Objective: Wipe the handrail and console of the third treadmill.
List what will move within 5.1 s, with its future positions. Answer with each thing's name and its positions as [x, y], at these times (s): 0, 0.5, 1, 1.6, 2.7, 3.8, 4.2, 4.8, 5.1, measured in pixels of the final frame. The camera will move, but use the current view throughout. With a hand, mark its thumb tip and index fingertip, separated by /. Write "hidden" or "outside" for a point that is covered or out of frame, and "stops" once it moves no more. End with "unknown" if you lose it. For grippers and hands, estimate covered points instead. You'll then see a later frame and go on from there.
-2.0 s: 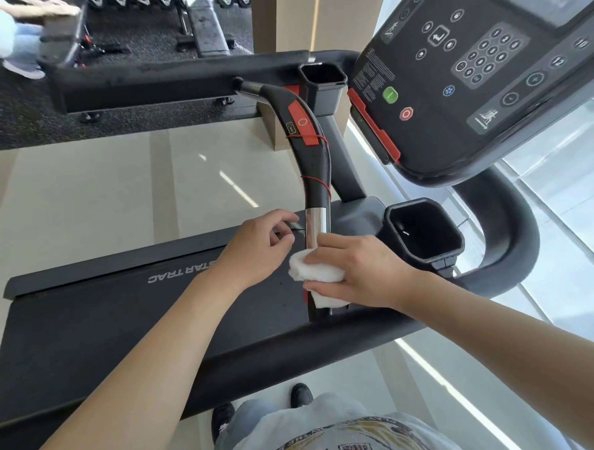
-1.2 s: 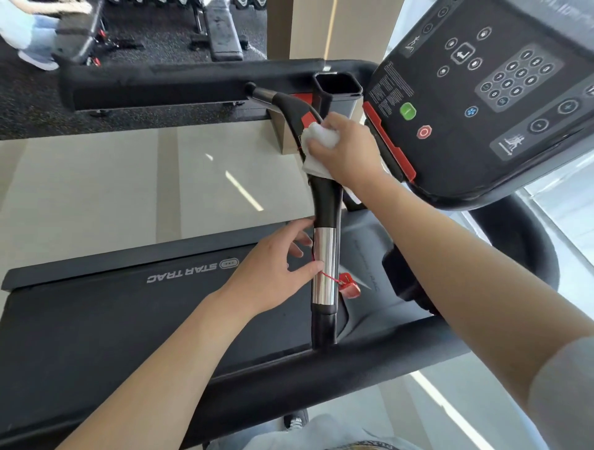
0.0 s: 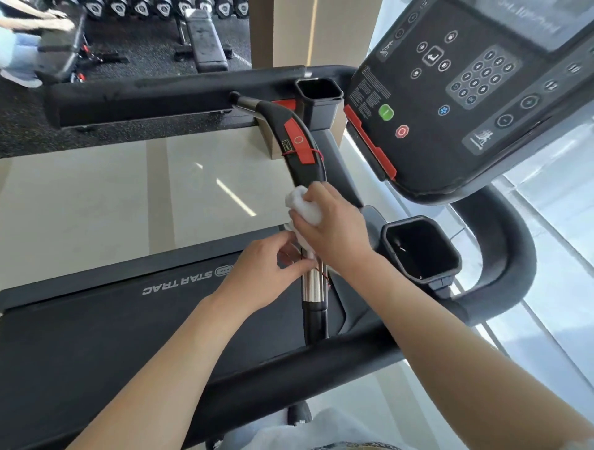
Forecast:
white cleaning cloth: [304, 210] [369, 229] [431, 266] [395, 228] [417, 220] [431, 272] [440, 258] [401, 321] [326, 359]
left hand: [315, 260]/[307, 249] [323, 251]/[319, 228] [387, 246]/[388, 226] [376, 241]/[368, 242] [387, 249]/[391, 203] [397, 262]/[394, 235] [396, 262]/[397, 238] [343, 339]/[348, 333] [260, 402]/[268, 369]
right hand: [294, 208]/[309, 206] [357, 221]/[367, 218] [417, 265]/[430, 255] [391, 217]/[405, 221] [402, 217]/[414, 214] [421, 265]/[434, 270] [432, 250]/[446, 262] [388, 315]/[414, 331] [313, 354]/[337, 363]

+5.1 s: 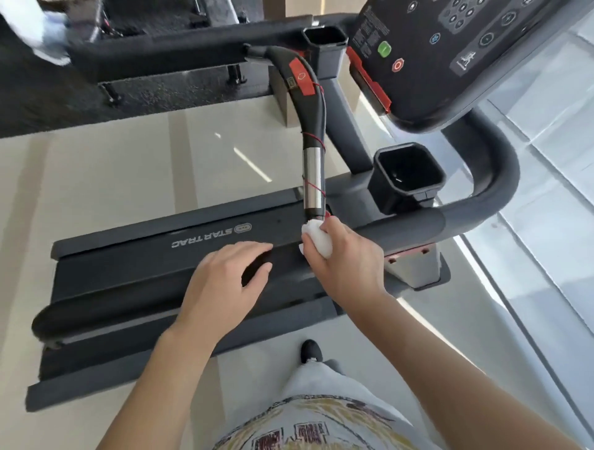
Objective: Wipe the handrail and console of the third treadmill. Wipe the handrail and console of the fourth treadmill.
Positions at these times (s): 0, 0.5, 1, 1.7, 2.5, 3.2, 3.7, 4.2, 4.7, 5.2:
white cleaning cloth: [316, 238] [49, 423] outside outside outside outside outside outside outside outside
left hand: [265, 266]/[271, 247] outside outside outside outside outside outside outside outside outside
right hand: [306, 235]/[325, 241] [26, 430]/[63, 413] outside outside outside outside outside outside outside outside

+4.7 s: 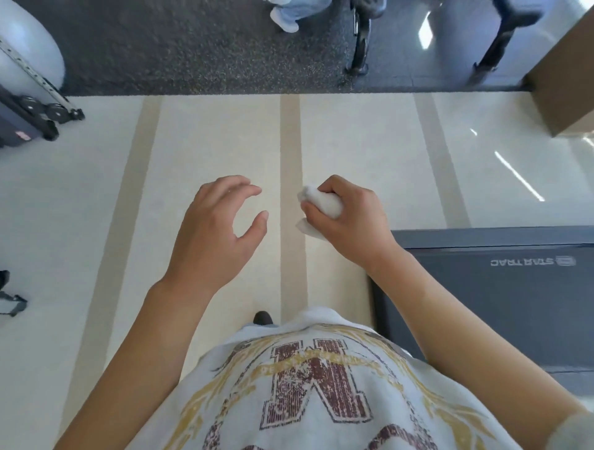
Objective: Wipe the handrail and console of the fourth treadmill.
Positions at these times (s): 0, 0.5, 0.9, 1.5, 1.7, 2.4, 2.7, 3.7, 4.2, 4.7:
white cleaning cloth: [320, 204] [328, 168] [404, 106] [486, 66] [499, 51] [524, 2] [552, 14] outside outside outside
left hand: [260, 212]/[256, 194] [274, 157]/[275, 146] [356, 89]/[354, 83] [449, 44]/[448, 43] [463, 25]/[464, 24] outside outside outside outside outside
right hand: [308, 201]/[322, 205] [316, 164]/[329, 170] [395, 101]/[405, 107] [478, 60]/[485, 69] [492, 45]/[498, 53] outside/[522, 6] [550, 7]/[550, 16] outside outside outside

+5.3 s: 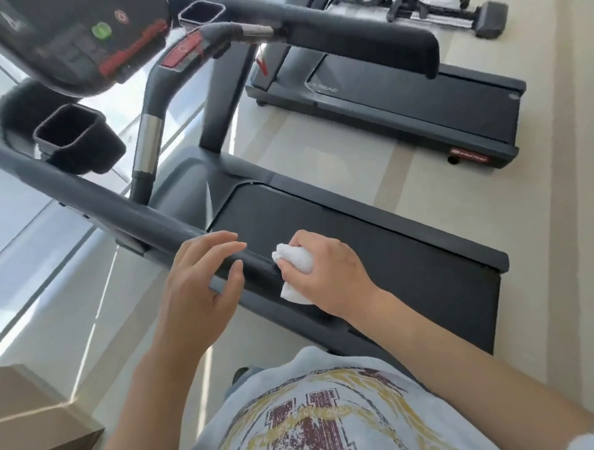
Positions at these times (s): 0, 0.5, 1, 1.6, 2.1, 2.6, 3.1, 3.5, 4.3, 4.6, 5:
white cleaning cloth: [293, 264] [231, 237] [264, 251] [235, 240] [330, 281] [288, 262] [251, 247] [248, 258] [216, 232] [159, 214] [129, 201]
left hand: [234, 263]/[240, 246] [193, 231]/[205, 230] [214, 240]/[228, 242] [208, 230]/[203, 249] [249, 242]/[240, 262] [244, 242]/[251, 254] [235, 244]/[224, 257] [167, 242]/[177, 227] [113, 219]/[109, 193] [116, 220]/[111, 193] [118, 226]/[113, 193]
right hand: [282, 257]/[298, 261] [232, 230]/[246, 239] [266, 238]/[275, 262] [235, 227]/[249, 246] [334, 273]/[326, 289] [282, 248]/[289, 268] [248, 238]/[263, 250] [238, 252]/[264, 266] [207, 222]/[229, 240] [156, 204]/[169, 221] [122, 186]/[136, 205]

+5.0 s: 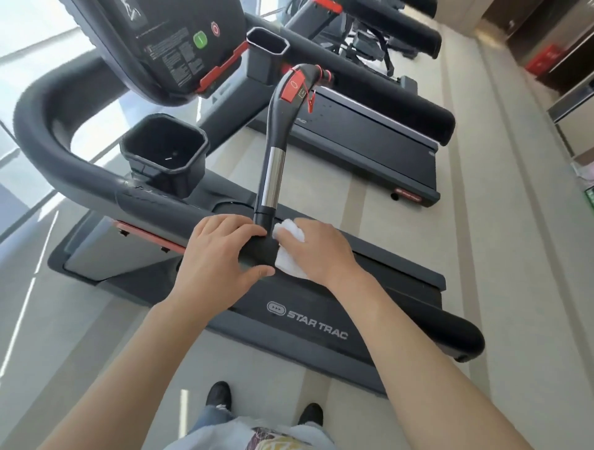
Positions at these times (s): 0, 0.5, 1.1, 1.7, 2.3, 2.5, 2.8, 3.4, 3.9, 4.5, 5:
white cleaning cloth: [289, 245] [349, 267] [348, 264] [314, 248] [408, 286] [347, 268] [329, 265] [340, 275] [364, 285] [226, 223] [259, 236]
left hand: [272, 271]/[261, 234] [316, 280]/[302, 248] [356, 298]/[323, 259] [363, 293]/[320, 253] [352, 305]/[332, 263] [353, 302]/[340, 268] [299, 291]/[305, 250] [290, 284]/[302, 248] [288, 283]/[293, 245] [229, 265]/[215, 222] [161, 240]/[148, 206]
right hand: [281, 228]/[295, 249] [340, 257]/[332, 258] [344, 252]/[336, 258] [313, 234]/[304, 243] [413, 288]/[403, 281] [352, 279]/[348, 260] [324, 271]/[323, 248] [332, 288]/[351, 269] [357, 289]/[371, 277] [222, 218]/[233, 214] [255, 235]/[260, 228]

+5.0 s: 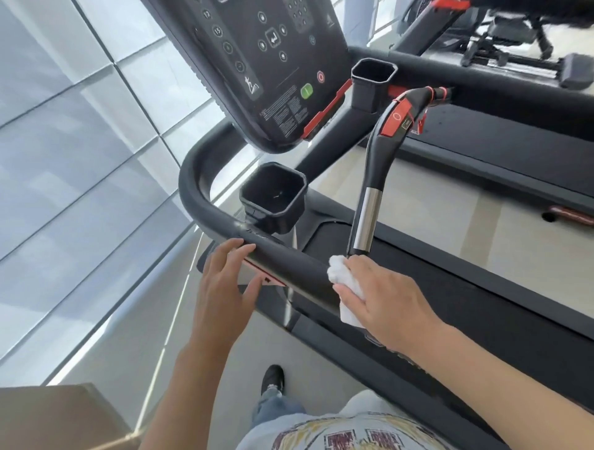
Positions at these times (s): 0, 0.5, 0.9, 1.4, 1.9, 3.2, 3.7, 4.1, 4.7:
white cleaning cloth: [344, 283] [224, 218] [328, 263] [218, 218] [254, 236] [227, 223] [242, 233] [213, 221] [439, 339]
left hand: [260, 276]/[251, 247] [227, 243]/[223, 213] [232, 242]/[232, 216] [215, 235]/[226, 208] [229, 244]/[228, 211] [225, 240]/[226, 207] [222, 236]/[215, 206] [206, 253]/[201, 219] [397, 336]/[406, 312]
right hand: [339, 284]/[347, 273] [217, 224]/[233, 209] [320, 257]/[320, 258] [206, 217]/[224, 213] [249, 235]/[264, 243] [216, 224]/[230, 216] [235, 236]/[251, 234] [204, 227]/[211, 218] [427, 339]/[439, 331]

